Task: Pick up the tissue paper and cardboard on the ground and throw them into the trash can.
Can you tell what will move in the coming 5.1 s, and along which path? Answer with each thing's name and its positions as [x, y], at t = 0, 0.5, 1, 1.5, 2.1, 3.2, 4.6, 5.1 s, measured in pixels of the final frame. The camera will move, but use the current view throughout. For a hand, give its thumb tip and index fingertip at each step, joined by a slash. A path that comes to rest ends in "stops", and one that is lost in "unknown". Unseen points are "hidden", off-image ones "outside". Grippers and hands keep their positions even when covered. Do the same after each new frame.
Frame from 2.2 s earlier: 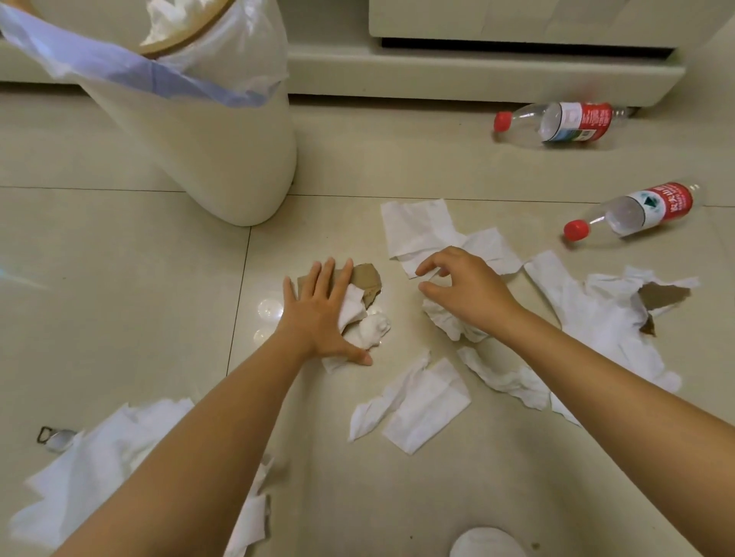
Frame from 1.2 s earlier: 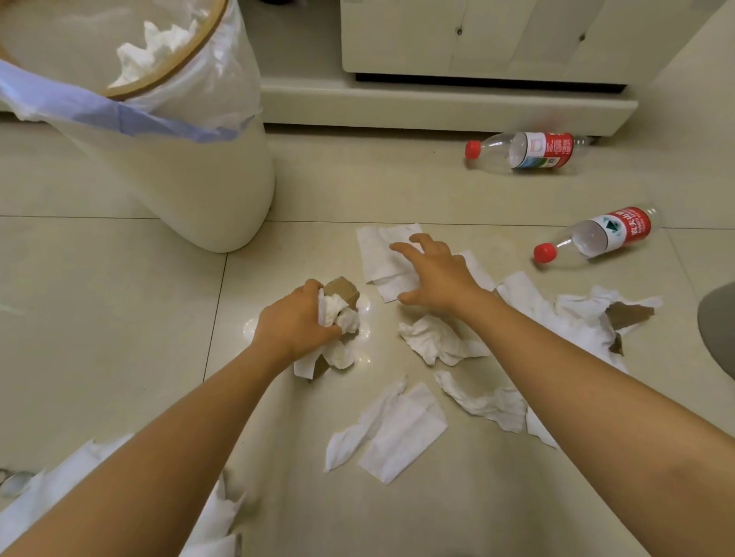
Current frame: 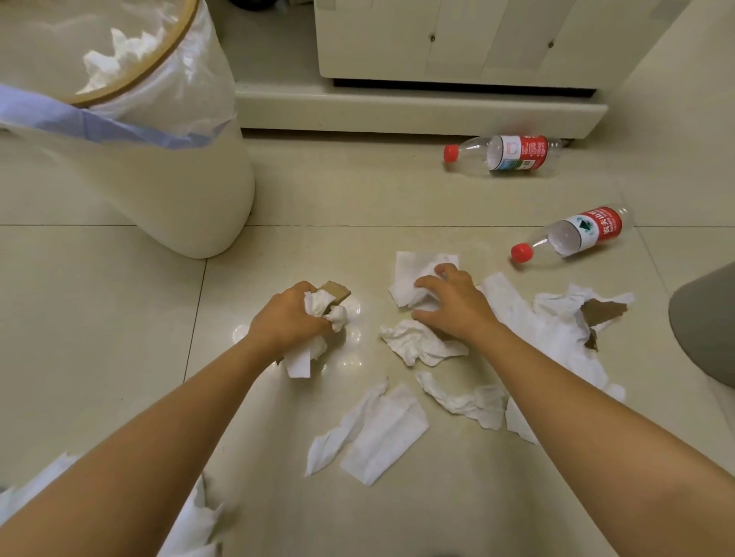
wad of tissue and cardboard: [318, 318] [284, 290] [73, 72] outside hidden hidden hidden hidden
flat white tissue sheet: [420, 279] [390, 295] [198, 50] outside [48, 25] [88, 52] hidden hidden
crumpled white tissue: [420, 342] [420, 342] [420, 342] [420, 342] [420, 342] [420, 342] [420, 342] [451, 325]
left hand: [336, 322]/[329, 326] [296, 290]/[282, 274] [98, 57]/[50, 16] outside outside [276, 253]/[266, 265] [477, 407]/[457, 337] [434, 319]/[432, 314]
right hand: [413, 314]/[417, 285] [406, 302]/[393, 305] [241, 92]/[214, 62] outside outside [367, 266]/[361, 258] [507, 350]/[504, 329] [503, 338]/[508, 301]

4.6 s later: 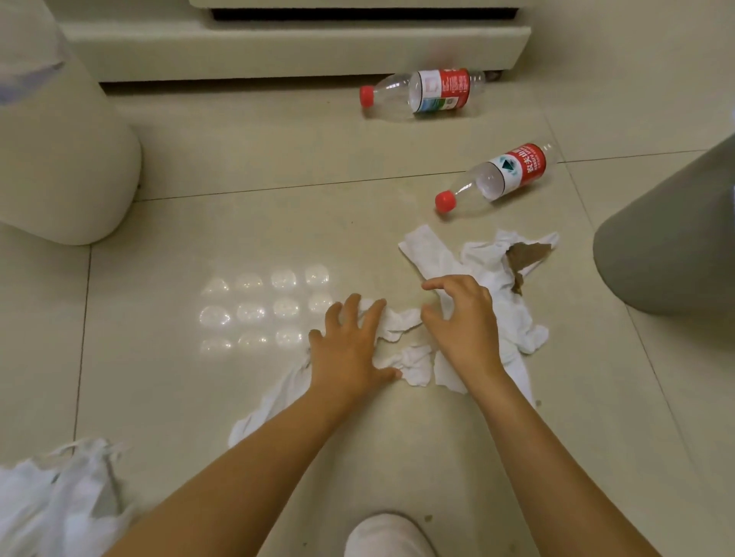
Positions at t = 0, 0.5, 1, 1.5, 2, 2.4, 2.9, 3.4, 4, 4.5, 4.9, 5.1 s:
crumpled white tissue: [394, 322] [370, 288] [369, 283] [371, 282] [314, 251] [135, 116] outside outside outside outside outside hidden
long white tissue bunch: [477, 273] [473, 272] [459, 279] [478, 270] [413, 265] [235, 148] outside outside outside stops
brown cardboard scrap: [526, 256] [526, 256] [526, 256] [526, 256] [415, 222] [280, 180] outside [133, 222] [133, 222] [133, 222] [133, 222] [127, 229]
small folded white tissue: hidden hidden [431, 323] [449, 312] [416, 320] [374, 340] stops
left hand: [403, 366]/[379, 299] [351, 283]/[351, 278] [357, 278]/[352, 270] [361, 277]/[356, 270] [298, 244]/[294, 238] [60, 107]/[59, 102] outside outside outside outside [53, 275]/[44, 253] [58, 284]/[53, 267]
right hand: [426, 306]/[423, 285] [428, 293]/[432, 254] [449, 271]/[438, 258] [469, 273]/[474, 260] [416, 248]/[410, 236] [233, 128]/[223, 102] unknown

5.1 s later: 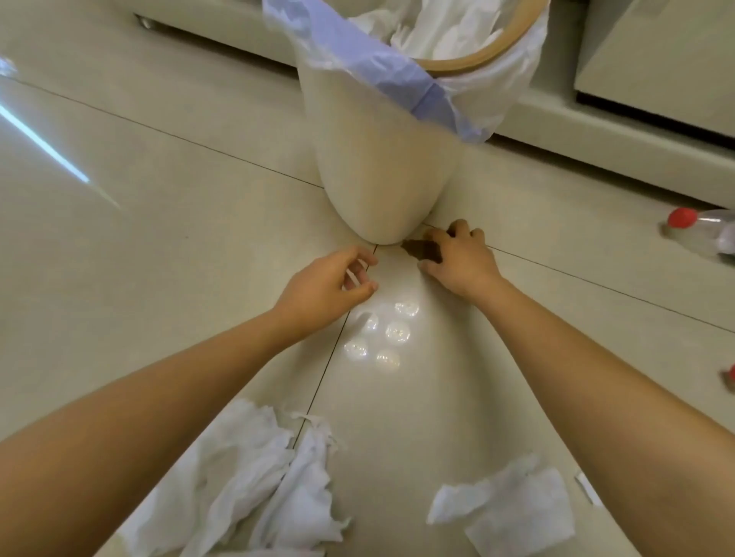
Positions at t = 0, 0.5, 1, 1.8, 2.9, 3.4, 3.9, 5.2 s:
brown cardboard scrap: [421, 249] [353, 351] [322, 442] [414, 351] outside [427, 31] [441, 11] [441, 11]
large white tissue bunch: [241, 477] [241, 477] [255, 489] [314, 307] outside outside stops
white tissue strip: hidden hidden hidden [257, 382] [257, 382] [257, 382] [257, 382] [295, 390]
folded white tissue strip: hidden outside outside outside outside outside outside [355, 493]
left hand: [378, 282]/[377, 265] [315, 353]/[309, 329] [264, 462]/[264, 430] [293, 287]/[296, 272] outside outside [361, 64]/[341, 42] [272, 385]/[282, 384]
right hand: [423, 260]/[431, 234] [361, 348]/[340, 338] [331, 427]/[304, 428] [402, 357]/[385, 337] outside outside [472, 80]/[456, 58] [358, 500]/[356, 439]

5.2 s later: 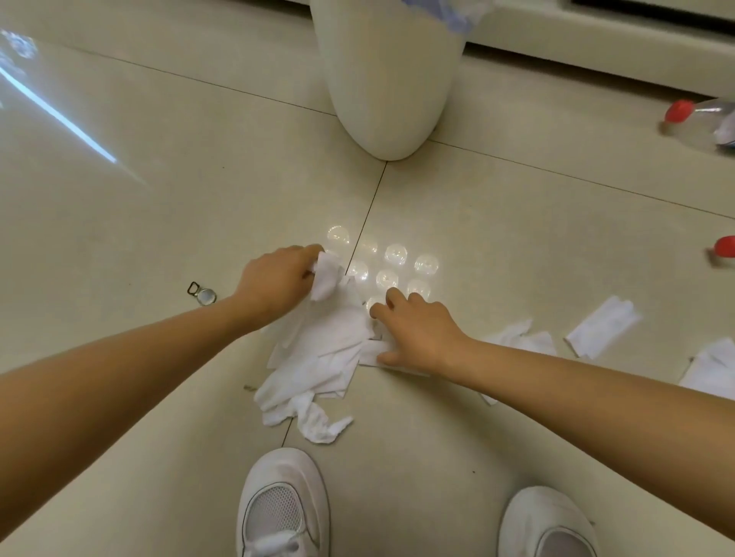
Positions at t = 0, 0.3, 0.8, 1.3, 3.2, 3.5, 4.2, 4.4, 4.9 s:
white tissue strip: [325, 279] [307, 237] [337, 234] [345, 230] hidden hidden hidden hidden hidden
folded white tissue strip: [379, 354] [382, 346] [471, 364] [473, 306] hidden hidden hidden hidden hidden
torn white tissue sheet: [523, 342] [523, 342] [492, 374] [515, 345] hidden hidden hidden hidden hidden
small folded white tissue: [602, 327] [602, 327] [602, 327] [602, 327] [602, 327] [602, 327] [602, 327] [602, 327] [628, 322]
left hand: [307, 265]/[314, 268] [311, 210]/[319, 207] [348, 211]/[355, 209] [353, 205]/[360, 206] unknown
right hand: [381, 352]/[377, 311] [406, 349]/[383, 333] [488, 390]/[465, 353] [488, 307]/[469, 305] unknown

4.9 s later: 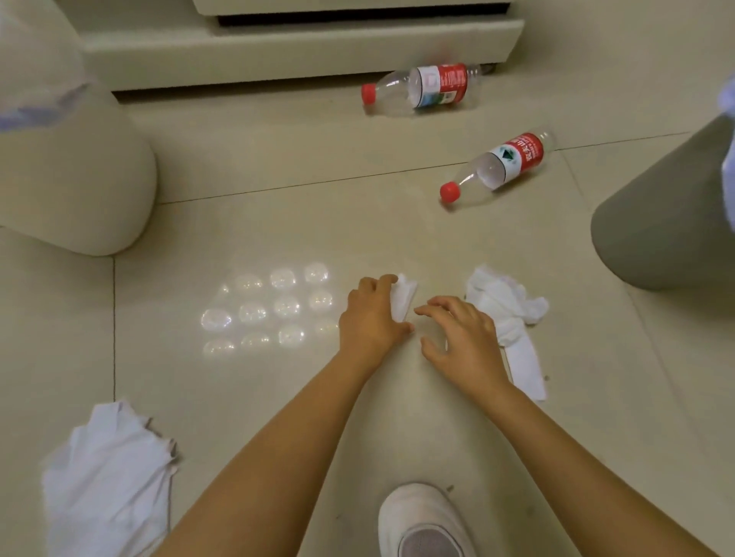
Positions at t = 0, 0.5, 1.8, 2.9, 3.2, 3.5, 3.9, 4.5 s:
small folded white tissue: [402, 297] [431, 294] [360, 279] [216, 295] [174, 299] [68, 245] hidden hidden
rumpled white tissue: [503, 301] [485, 301] [390, 305] [261, 304] [228, 307] [150, 261] outside outside
small white tissue scraps: [449, 359] [449, 359] [449, 359] [337, 312] [325, 304] [304, 290] outside outside
left hand: [413, 325]/[393, 277] [413, 310]/[421, 290] [376, 312]/[380, 297] [247, 316]/[247, 298] [211, 321]/[209, 301] [134, 276]/[132, 254] outside outside
right hand: [424, 341]/[417, 313] [485, 310]/[493, 272] [455, 361]/[473, 332] [318, 297]/[338, 250] [323, 310]/[312, 294] [304, 278]/[279, 279] outside outside

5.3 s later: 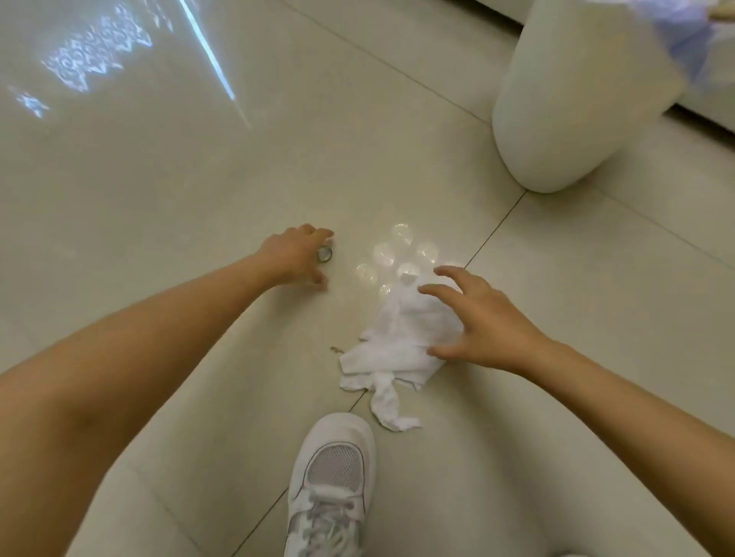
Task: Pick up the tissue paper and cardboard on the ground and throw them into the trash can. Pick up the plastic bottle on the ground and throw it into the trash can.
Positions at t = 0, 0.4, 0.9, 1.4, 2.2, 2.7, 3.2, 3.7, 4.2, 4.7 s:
metal pull tab: [324, 253] [368, 313] [383, 335] hidden hidden hidden hidden hidden hidden hidden
layered white tissue pile: [400, 339] [400, 339] [412, 350] [439, 288] outside outside outside hidden hidden hidden
left hand: [327, 281]/[330, 236] [378, 322]/[373, 294] [396, 376]/[398, 332] [414, 274]/[429, 267] outside outside outside outside outside outside
right hand: [427, 349]/[418, 287] [414, 357]/[407, 288] [433, 344]/[427, 320] [469, 283]/[462, 276] outside outside outside outside outside outside

